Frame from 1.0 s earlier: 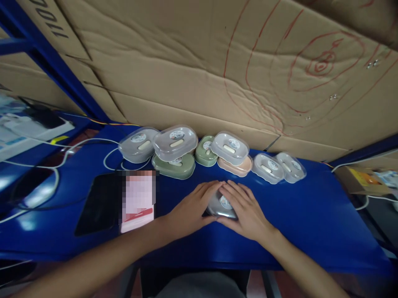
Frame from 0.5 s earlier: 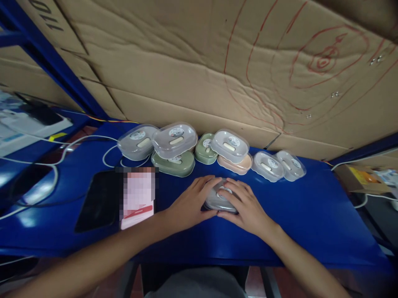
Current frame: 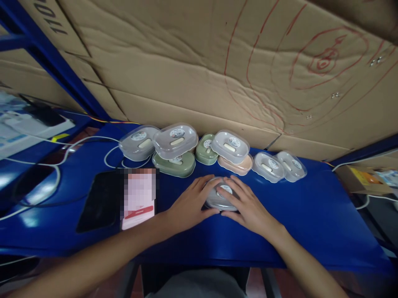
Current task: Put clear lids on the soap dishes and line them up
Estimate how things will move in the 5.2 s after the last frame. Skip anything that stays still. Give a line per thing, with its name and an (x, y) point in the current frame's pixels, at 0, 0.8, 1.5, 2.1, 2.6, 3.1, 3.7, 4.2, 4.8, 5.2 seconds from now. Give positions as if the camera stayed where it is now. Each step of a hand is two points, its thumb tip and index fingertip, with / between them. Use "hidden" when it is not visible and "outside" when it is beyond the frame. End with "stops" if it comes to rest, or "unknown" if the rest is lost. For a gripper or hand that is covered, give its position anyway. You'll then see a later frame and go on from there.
gray soap dish: (221, 195) (314, 190) (317, 192) stops
gray soap dish: (175, 141) (175, 141) (183, 140) (197, 148) (200, 149) (198, 148) (199, 148) (199, 147) (200, 147) (204, 148)
gray soap dish: (230, 146) (230, 146) (230, 146) (244, 147) (245, 146) (238, 147) (241, 150) (238, 150) (240, 152) (245, 151)
peach soap dish: (236, 164) (236, 164) (236, 164) (236, 164) (236, 164) (236, 164) (236, 164) (236, 164) (236, 164) (234, 176)
left hand: (217, 210)/(222, 180) (212, 193)/(217, 177) (189, 145)/(188, 133) (199, 149)/(200, 140) (201, 155)/(198, 154) (200, 160)/(202, 153) (202, 160)/(202, 154) (202, 160)/(202, 154) (204, 158)/(203, 152) (205, 159)/(205, 152)
right hand: (223, 212)/(217, 190) (306, 196)/(319, 186) (236, 164)/(241, 134) (246, 157)/(246, 138) (253, 144)/(249, 138) (239, 151)/(240, 139) (239, 151)/(239, 142) (244, 145)/(243, 133) (236, 158)/(235, 159) (232, 172)/(232, 168)

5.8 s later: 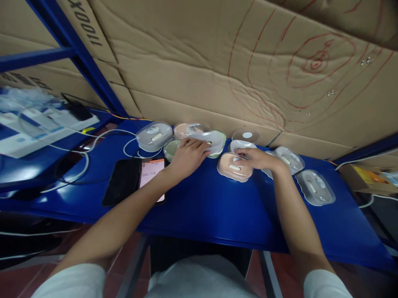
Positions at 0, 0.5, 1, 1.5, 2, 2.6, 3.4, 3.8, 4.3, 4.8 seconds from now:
gray soap dish: (208, 142) (200, 138) (213, 150) (215, 173) (218, 207) stops
green soap dish: (172, 150) (172, 150) (172, 150) (172, 150) (189, 153) (186, 158) (200, 151) (213, 180) stops
green soap dish: (218, 142) (218, 142) (218, 142) (218, 142) (218, 142) (212, 137) (213, 128) (210, 125) stops
peach soap dish: (234, 167) (233, 166) (241, 165) (245, 166) stops
gray soap dish: (154, 136) (154, 136) (154, 136) (154, 136) (154, 136) (154, 136) (154, 136) (155, 132) (163, 137) (165, 137)
cream soap dish base: hidden hidden (198, 203) (195, 204) (247, 195) stops
clear lid with sticker: hidden hidden hidden hidden hidden (187, 146) (182, 153) stops
left hand: (208, 151)/(210, 146) (201, 143)/(200, 141) (210, 164)/(226, 156) (198, 163)/(216, 156) (189, 155)/(191, 148) (179, 171)/(190, 168) (187, 158)/(200, 155) (167, 136)/(171, 124) (164, 137)/(155, 125) (158, 140)/(165, 136)
right hand: (233, 162)/(232, 159) (231, 164)/(231, 155) (237, 167)/(232, 152) (199, 253)/(180, 220) (241, 163)/(224, 152) (215, 150)/(212, 140) (225, 140)/(222, 137) (191, 129)/(192, 116) (204, 122)/(205, 116) (183, 139)/(187, 128)

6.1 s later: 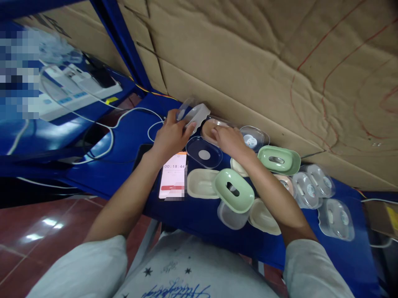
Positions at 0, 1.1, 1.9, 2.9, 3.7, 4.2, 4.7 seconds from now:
peach soap dish: (215, 132) (250, 134) (256, 138) stops
peach soap dish: (285, 185) (285, 185) (279, 191) (263, 196) stops
gray soap dish: (196, 118) (215, 122) (218, 141) (216, 141) stops
gray soap dish: (306, 190) (306, 190) (306, 190) (306, 190) (299, 191) (293, 195) hidden
gray soap dish: (320, 180) (320, 180) (320, 180) (320, 180) (320, 180) (321, 180) (296, 197)
clear lid with sticker: (185, 108) (205, 118) (207, 124) stops
left hand: (195, 126)/(190, 125) (210, 139)/(212, 131) (207, 142)/(212, 136) (202, 142)/(213, 137) (201, 141)/(206, 137) stops
right hand: (213, 132)/(214, 136) (259, 146)/(247, 137) (284, 204)/(275, 196) (308, 192)/(313, 181) (298, 203)/(294, 189) (321, 188)/(327, 176) (318, 189)/(321, 182)

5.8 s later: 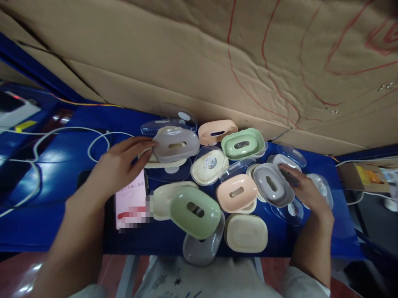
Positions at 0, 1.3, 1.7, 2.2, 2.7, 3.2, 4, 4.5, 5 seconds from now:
gray soap dish: (321, 190) (274, 160) (275, 164) (273, 163) (265, 147) (255, 153) stops
gray soap dish: (203, 246) (203, 246) (203, 246) (203, 246) (203, 246) (203, 246) (203, 246) (207, 238) (225, 242)
gray soap dish: (273, 184) (274, 195) stops
cream soap dish base: (246, 233) (246, 233) (246, 233) (246, 233) (246, 233) (246, 233) (246, 233) (238, 247) (225, 286)
clear lid with sticker: hidden (294, 149) (282, 142) stops
left hand: (150, 153)/(160, 144) (150, 154)/(159, 143) (150, 154)/(158, 143) (151, 154)/(159, 143) (150, 154)/(159, 143) (161, 157)/(162, 150) (175, 241)/(183, 234) (203, 263)/(202, 252) (202, 260)/(216, 252)
right hand: (282, 177)/(278, 166) (279, 164)/(294, 136) (280, 172)/(274, 157) (286, 162)/(282, 156) (281, 167)/(278, 157) (295, 172)/(297, 158) (261, 232)/(253, 223) (247, 231)/(243, 221) (228, 265)/(229, 236)

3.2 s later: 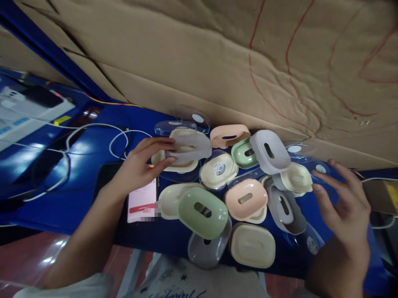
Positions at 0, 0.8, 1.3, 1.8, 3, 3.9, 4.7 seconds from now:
gray soap dish: (208, 248) (208, 248) (212, 244) (230, 251) (232, 248) (230, 249) (231, 240)
cream soap dish base: (252, 245) (252, 245) (244, 242) (227, 270) hidden hidden hidden
left hand: (174, 158)/(175, 151) (182, 243)/(189, 237) (206, 270)/(205, 258) (205, 266)/(219, 261) (214, 267)/(220, 244) (213, 266)/(222, 246) (213, 255)/(224, 238)
right hand: (313, 187)/(317, 172) (269, 247)/(261, 236) (254, 243)/(250, 232) (231, 277)/(234, 246) (236, 267)/(234, 257) (239, 273)/(220, 263) (236, 267)/(219, 259)

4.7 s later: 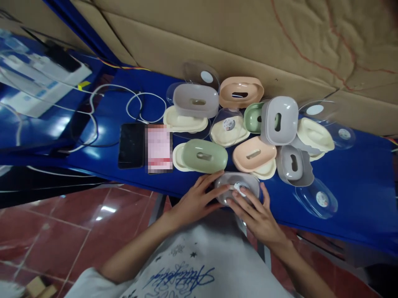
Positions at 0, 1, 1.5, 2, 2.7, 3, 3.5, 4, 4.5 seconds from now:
gray soap dish: (238, 190) (380, 182) (355, 178) stops
green soap dish: (205, 156) (209, 159) (212, 162) (228, 173) (222, 169) (220, 170) (216, 174) (222, 169) (223, 169)
cream soap dish base: (180, 157) (180, 157) (180, 157) (197, 160) (209, 181) hidden hidden hidden hidden
clear lid with sticker: (228, 125) (228, 125) (228, 125) (228, 125) (228, 125) (228, 125) (228, 125) (225, 131) (220, 142)
left hand: (222, 202)/(231, 186) (203, 176)/(210, 169) (206, 179)/(211, 174) (205, 186)/(212, 169) (207, 189)/(206, 162) (205, 185)/(213, 164) (205, 188)/(210, 161) (239, 149)/(232, 128) (217, 157)/(228, 140)
right hand: (242, 211)/(227, 203) (346, 195)/outside (307, 191)/(324, 181) (242, 192)/(235, 184) (237, 188)/(225, 180) (233, 187)/(223, 179) (220, 189)/(213, 182) (223, 185)/(217, 176) (229, 185)/(236, 171)

